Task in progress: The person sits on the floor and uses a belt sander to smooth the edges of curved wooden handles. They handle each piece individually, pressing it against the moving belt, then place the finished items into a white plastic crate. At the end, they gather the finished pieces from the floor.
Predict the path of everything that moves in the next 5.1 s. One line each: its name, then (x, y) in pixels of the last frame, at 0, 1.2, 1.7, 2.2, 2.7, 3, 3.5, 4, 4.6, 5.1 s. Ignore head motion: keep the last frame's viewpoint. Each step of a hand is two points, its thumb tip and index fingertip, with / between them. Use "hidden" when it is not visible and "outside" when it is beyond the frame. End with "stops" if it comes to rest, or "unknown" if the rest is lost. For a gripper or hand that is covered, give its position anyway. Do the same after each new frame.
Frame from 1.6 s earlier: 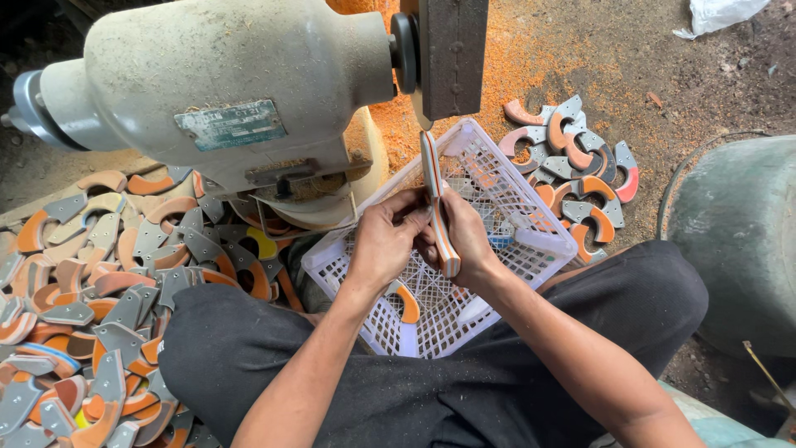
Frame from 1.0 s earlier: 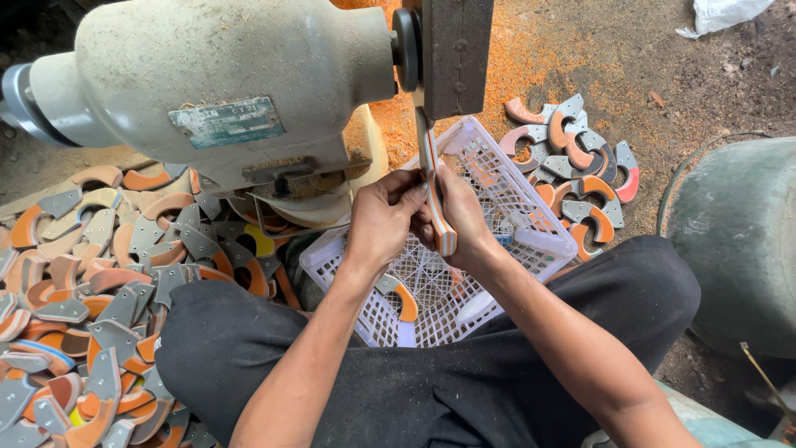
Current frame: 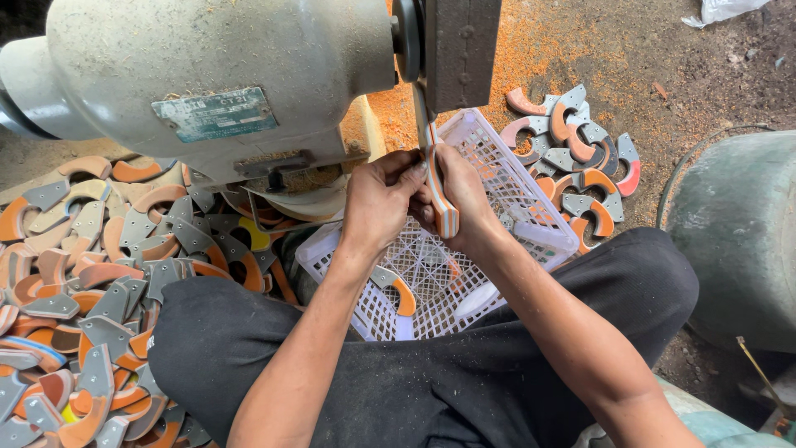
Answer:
curved orange wooden handle with gray plate: (432, 164) (431, 159) (433, 157) (432, 154) (434, 151) (436, 150) (437, 148) (432, 173) (440, 180) (438, 162)
left hand: (424, 167)/(430, 168) (419, 152)/(428, 157) (421, 148)/(430, 152) (419, 144)/(430, 152) (421, 140)/(431, 151) (421, 136)/(432, 150) (422, 134)/(432, 144) (426, 174)/(409, 149) (452, 217)/(443, 215) (447, 189)/(439, 196)
right hand: (433, 143)/(424, 177) (432, 129)/(422, 163) (433, 128)/(421, 157) (431, 128)/(421, 154) (436, 122)/(421, 150) (435, 114)/(424, 151) (435, 125)/(426, 150) (428, 171)/(424, 172) (427, 214)/(421, 226) (422, 194)/(418, 213)

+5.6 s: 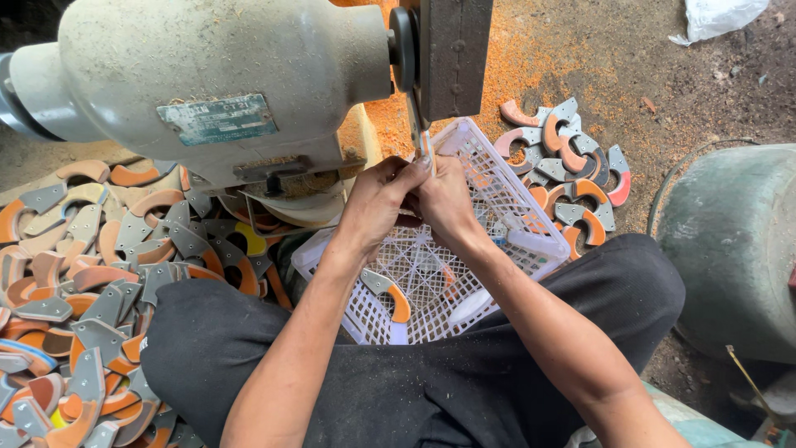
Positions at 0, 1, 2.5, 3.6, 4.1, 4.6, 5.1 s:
curved orange wooden handle with gray plate: (424, 147) (387, 217) hidden hidden hidden hidden hidden
curved orange wooden handle with gray plate: (393, 291) (393, 291) (428, 205) (433, 186) (431, 185) (432, 182) (431, 177)
left hand: (421, 163)/(422, 181) (400, 202)/(381, 173) (443, 224)/(428, 195) (422, 206)/(441, 218) (420, 204)/(439, 220) (419, 200)/(434, 220) (418, 196)/(434, 218)
right hand: (406, 162)/(398, 188) (370, 265)/(379, 262) (414, 247)/(416, 258) (414, 212)/(422, 240) (413, 212)/(421, 239) (412, 208)/(417, 235) (413, 203)/(419, 234)

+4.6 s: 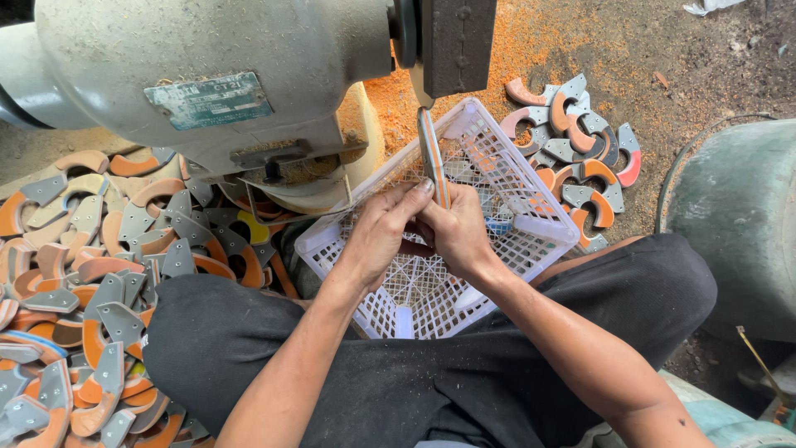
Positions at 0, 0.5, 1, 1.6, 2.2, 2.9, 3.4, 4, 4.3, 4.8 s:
curved orange wooden handle with gray plate: (435, 167) (434, 162) (434, 155) (432, 148) (432, 141) (433, 134) (433, 133) (421, 184) (438, 193) (433, 186)
left hand: (422, 185)/(438, 206) (421, 181)/(438, 204) (420, 173)/(438, 199) (418, 164)/(436, 192) (415, 153)/(437, 180) (416, 138)/(431, 171) (413, 133)/(432, 166) (402, 164)/(401, 163) (429, 197)/(435, 175) (425, 188)/(436, 184)
right hand: (415, 194)/(420, 221) (416, 188)/(423, 220) (416, 179)/(422, 211) (414, 173)/(423, 204) (413, 164)/(417, 192) (412, 154)/(411, 177) (411, 150)/(412, 177) (426, 181)/(423, 192) (448, 167)/(419, 197) (443, 160)/(425, 202)

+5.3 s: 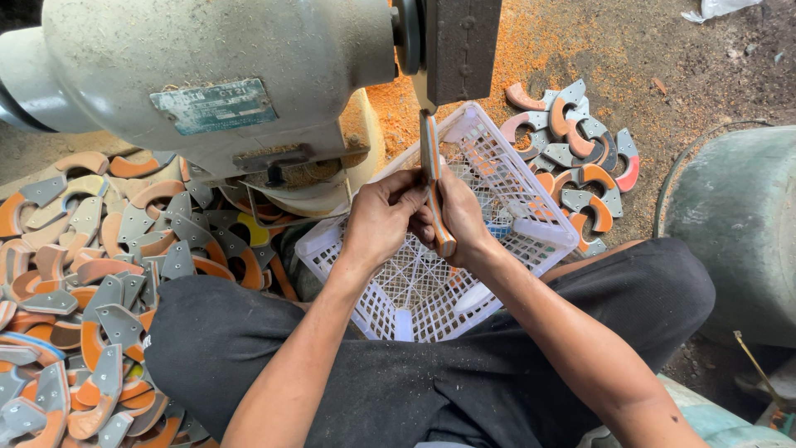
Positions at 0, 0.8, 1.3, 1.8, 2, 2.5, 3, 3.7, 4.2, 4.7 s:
curved orange wooden handle with gray plate: (433, 185) (434, 177) (434, 172) (434, 168) (434, 166) (434, 158) (434, 155) (434, 150) (432, 147) (437, 199)
left hand: (426, 184)/(435, 179) (426, 180)/(434, 177) (424, 175)/(433, 176) (423, 171)/(433, 172) (425, 169)/(433, 172) (424, 161)/(432, 170) (424, 155)/(430, 163) (421, 147)/(430, 157) (416, 148)/(425, 156) (427, 205)/(434, 194)
right hand: (444, 156)/(428, 203) (441, 152)/(431, 196) (436, 152)/(429, 192) (440, 145)/(424, 180) (436, 139)/(424, 177) (434, 133)/(424, 165) (434, 127)/(422, 158) (431, 123)/(411, 149) (430, 119)/(416, 147) (447, 174)/(426, 206)

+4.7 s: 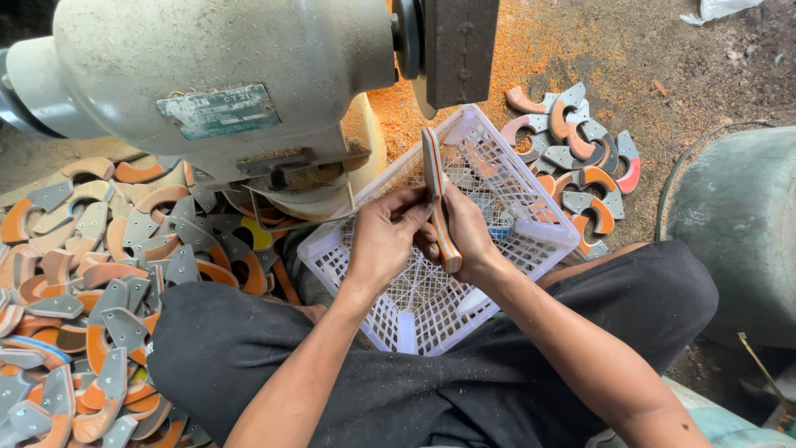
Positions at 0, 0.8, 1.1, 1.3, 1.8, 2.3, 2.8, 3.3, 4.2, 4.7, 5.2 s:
curved orange wooden handle with gray plate: (438, 202) (437, 191) (437, 181) (435, 175) (434, 168) (435, 162) (434, 157) (434, 153) (434, 149) stops
left hand: (428, 207)/(434, 197) (430, 193)/(436, 190) (428, 184)/(436, 179) (428, 179)/(436, 173) (426, 169)/(433, 164) (425, 161)/(433, 157) (422, 155)/(432, 157) (420, 149)/(431, 152) (420, 141)/(430, 144) (420, 139)/(430, 143) (419, 134)/(429, 136)
right hand: (447, 176)/(427, 208) (447, 163)/(429, 201) (446, 154)/(429, 192) (444, 148)/(427, 186) (441, 137)/(422, 177) (438, 136)/(424, 171) (433, 130)/(423, 165) (434, 123)/(426, 158) (432, 122)/(425, 151) (431, 119)/(421, 148) (433, 110)/(421, 143)

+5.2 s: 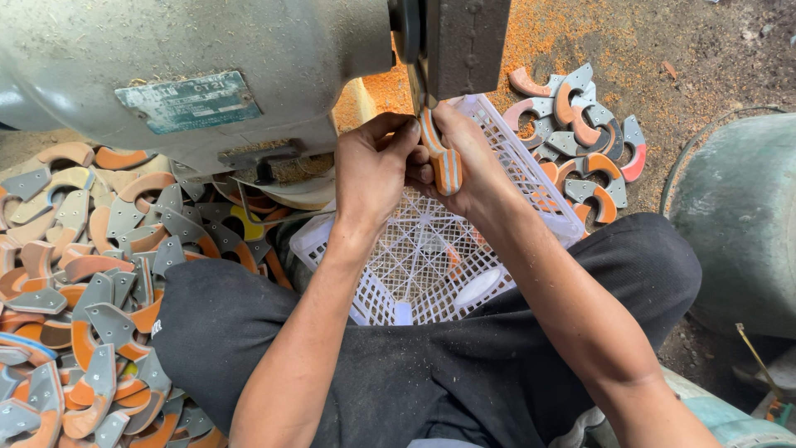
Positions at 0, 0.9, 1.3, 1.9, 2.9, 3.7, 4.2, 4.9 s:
curved orange wooden handle with gray plate: (430, 133) (431, 175) (438, 167) (432, 161) (427, 123) (426, 119) (329, 202) (47, 389)
white plastic crate: (435, 223) (435, 223) (435, 223) (435, 223) (435, 223) (435, 223) (435, 223) (452, 215)
left hand: (413, 123)/(425, 124) (430, 164)/(406, 134) (453, 201)/(437, 168) (445, 194)/(435, 203) (412, 132)/(421, 163) (410, 133)/(419, 163) (348, 221)/(324, 175) (55, 356)/(27, 369)
right hand: (429, 96)/(416, 132) (427, 183)/(427, 180) (424, 208)/(423, 222) (418, 198)/(417, 218) (408, 139)/(416, 168) (407, 141)/(411, 166) (460, 205)/(474, 169) (566, 187)/(575, 182)

